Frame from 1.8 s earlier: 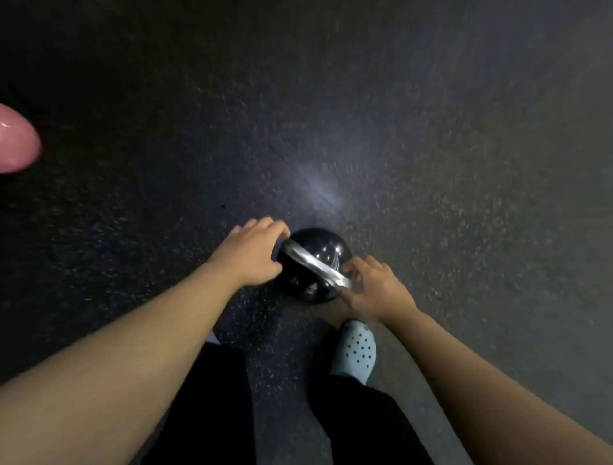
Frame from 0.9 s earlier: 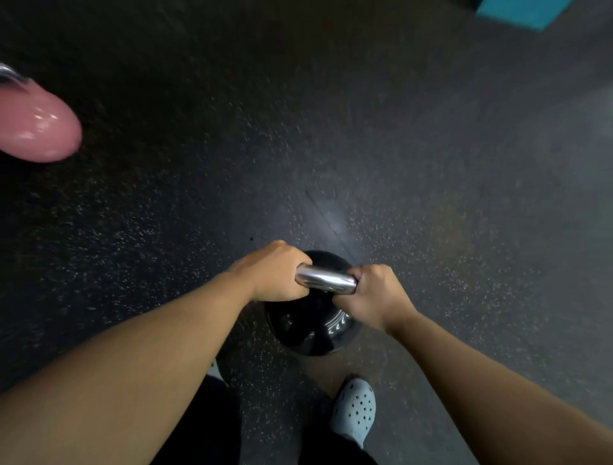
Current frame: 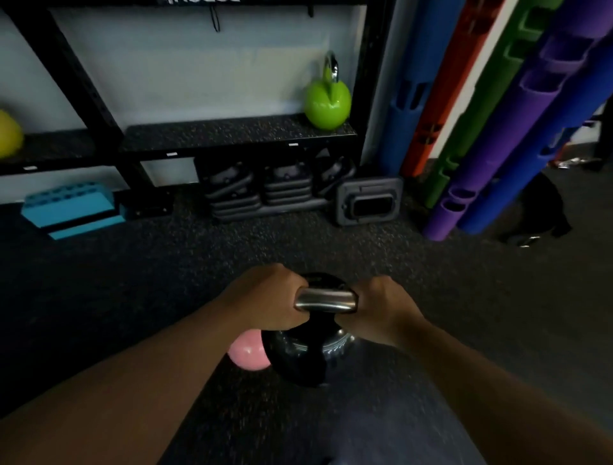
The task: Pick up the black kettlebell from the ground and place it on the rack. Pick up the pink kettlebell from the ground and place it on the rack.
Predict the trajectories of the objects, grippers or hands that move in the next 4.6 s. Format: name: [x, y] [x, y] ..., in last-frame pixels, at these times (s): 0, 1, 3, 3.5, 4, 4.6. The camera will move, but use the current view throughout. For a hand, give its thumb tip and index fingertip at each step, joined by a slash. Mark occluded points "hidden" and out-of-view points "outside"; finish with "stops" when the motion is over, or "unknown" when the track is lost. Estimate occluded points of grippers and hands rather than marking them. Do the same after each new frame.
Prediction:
black kettlebell: [312, 332] [262, 114] [265, 102] stops
pink kettlebell: [249, 349] [249, 349] [249, 349] [249, 349] [254, 330] [223, 237]
left hand: [304, 311]/[294, 310] [250, 95]/[251, 91] [173, 178]/[176, 175] [221, 299]/[222, 297] [237, 318]/[232, 316] [204, 208]/[200, 209]
right hand: [343, 316]/[347, 312] [270, 93]/[269, 92] [198, 153]/[195, 153] [238, 284]/[238, 284] [254, 314]/[257, 309] [215, 202]/[222, 202]

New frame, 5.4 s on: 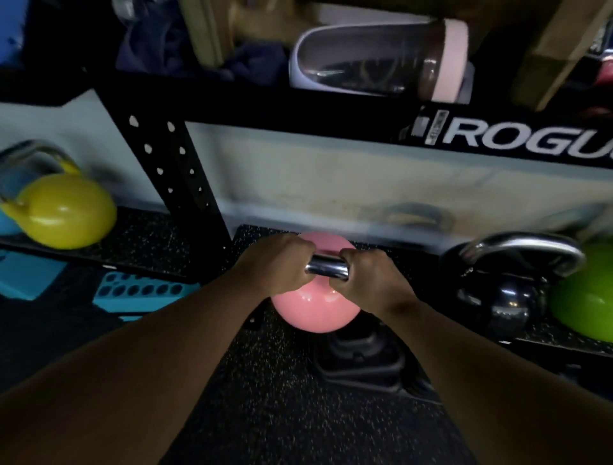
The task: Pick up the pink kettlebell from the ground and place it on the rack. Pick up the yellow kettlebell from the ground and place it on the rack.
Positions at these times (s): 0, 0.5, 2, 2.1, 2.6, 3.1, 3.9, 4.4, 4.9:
pink kettlebell: [317, 286] [314, 273] [308, 256] stops
yellow kettlebell: outside outside outside outside outside outside outside [85, 417] [139, 267]
left hand: [310, 269]/[305, 262] [305, 232]/[303, 224] [82, 364]/[91, 317] [1, 447]/[15, 390] outside outside outside outside [22, 247]/[26, 241]
right hand: [335, 281]/[335, 263] [329, 236]/[332, 230] [117, 319]/[109, 290] [41, 384]/[32, 354] outside outside outside outside [50, 247]/[67, 242]

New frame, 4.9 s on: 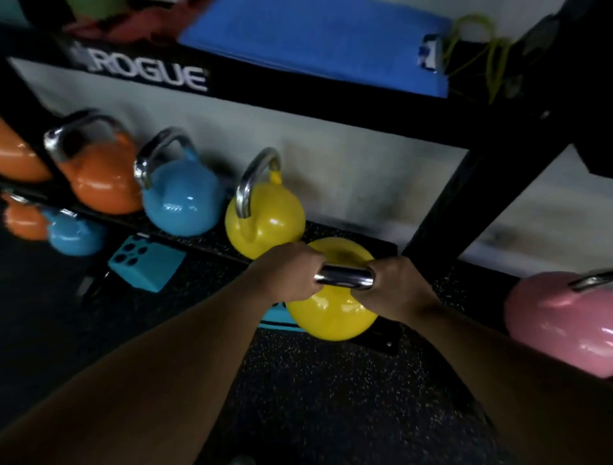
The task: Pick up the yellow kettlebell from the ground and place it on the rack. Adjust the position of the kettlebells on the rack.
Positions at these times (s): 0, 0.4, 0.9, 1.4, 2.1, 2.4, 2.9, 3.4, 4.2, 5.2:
yellow kettlebell: [333, 290] [341, 264] [345, 255] [345, 255] [369, 257] stops
left hand: [319, 281]/[316, 273] [334, 241]/[335, 236] [343, 217]/[345, 209] [347, 224]/[358, 193] [539, 310]/[575, 294] outside outside outside outside outside
right hand: [357, 286]/[365, 280] [363, 252]/[369, 247] [370, 224]/[371, 219] [371, 226]/[377, 207] outside outside outside outside outside outside

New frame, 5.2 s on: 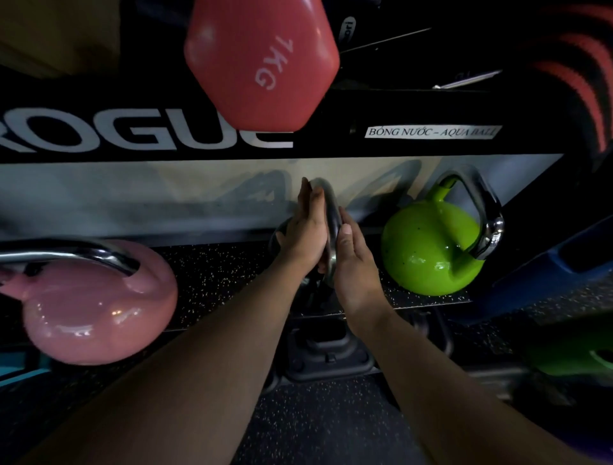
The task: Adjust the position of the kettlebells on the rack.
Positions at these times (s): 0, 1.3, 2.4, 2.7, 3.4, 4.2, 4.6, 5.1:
black kettlebell: [319, 267] [322, 254] [322, 254] [322, 254] [322, 254] [322, 254] [322, 254] hidden
pink kettlebell: [96, 300] [96, 300] [106, 283] [107, 280] [112, 280] [106, 278] stops
left hand: [317, 186]/[308, 173] [94, 207]/[86, 197] [23, 183]/[70, 192] [36, 187]/[71, 204] [35, 186]/[77, 187] [8, 210]/[35, 205] outside outside
right hand: [345, 227]/[337, 209] [162, 213]/[172, 180] [24, 243]/[32, 216] [21, 240]/[36, 214] [12, 243]/[26, 213] [14, 247]/[40, 222] outside outside

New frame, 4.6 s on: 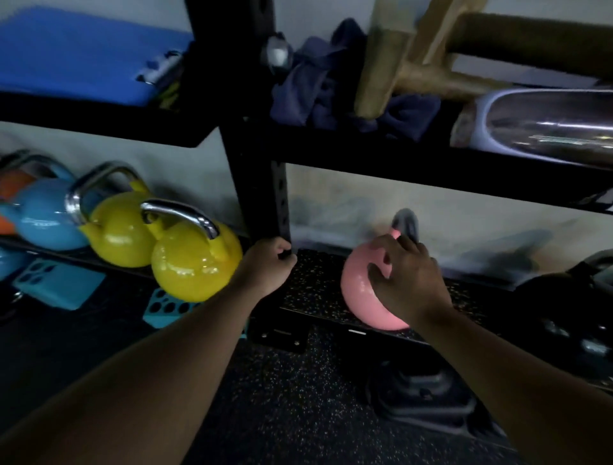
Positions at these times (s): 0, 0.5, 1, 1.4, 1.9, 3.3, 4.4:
yellow kettlebell: [195, 257] [195, 257] [197, 259] [196, 255] [199, 248] [204, 245] [203, 244]
left hand: [290, 256]/[287, 248] [148, 233]/[139, 230] [163, 198]/[144, 197] [164, 189]/[158, 186] [176, 181]/[187, 177] [185, 177]/[204, 179] [187, 177]/[202, 176]
right hand: [368, 267]/[368, 248] [188, 246]/[204, 224] [168, 209]/[187, 213] [179, 199]/[176, 211] [176, 203]/[184, 192] [173, 204]/[188, 191] [170, 200]/[187, 188]

